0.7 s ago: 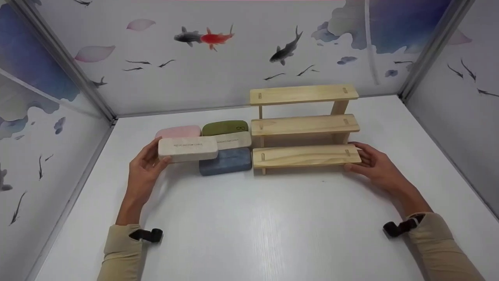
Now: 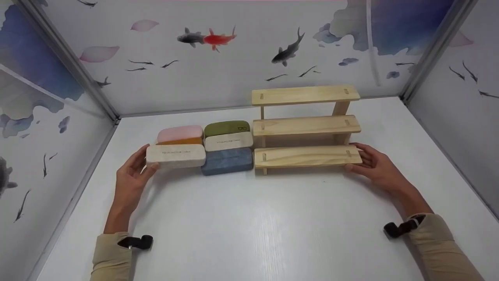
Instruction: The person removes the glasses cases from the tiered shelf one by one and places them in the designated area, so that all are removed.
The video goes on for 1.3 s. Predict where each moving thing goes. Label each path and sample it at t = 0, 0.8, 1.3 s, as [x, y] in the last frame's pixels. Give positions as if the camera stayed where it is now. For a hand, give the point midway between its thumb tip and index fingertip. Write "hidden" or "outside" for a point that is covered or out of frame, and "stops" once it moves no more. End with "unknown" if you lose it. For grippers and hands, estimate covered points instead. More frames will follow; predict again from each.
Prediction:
beige glasses case: [176, 155] [171, 164] [171, 169]
left hand: [159, 156] [154, 163] [162, 174]

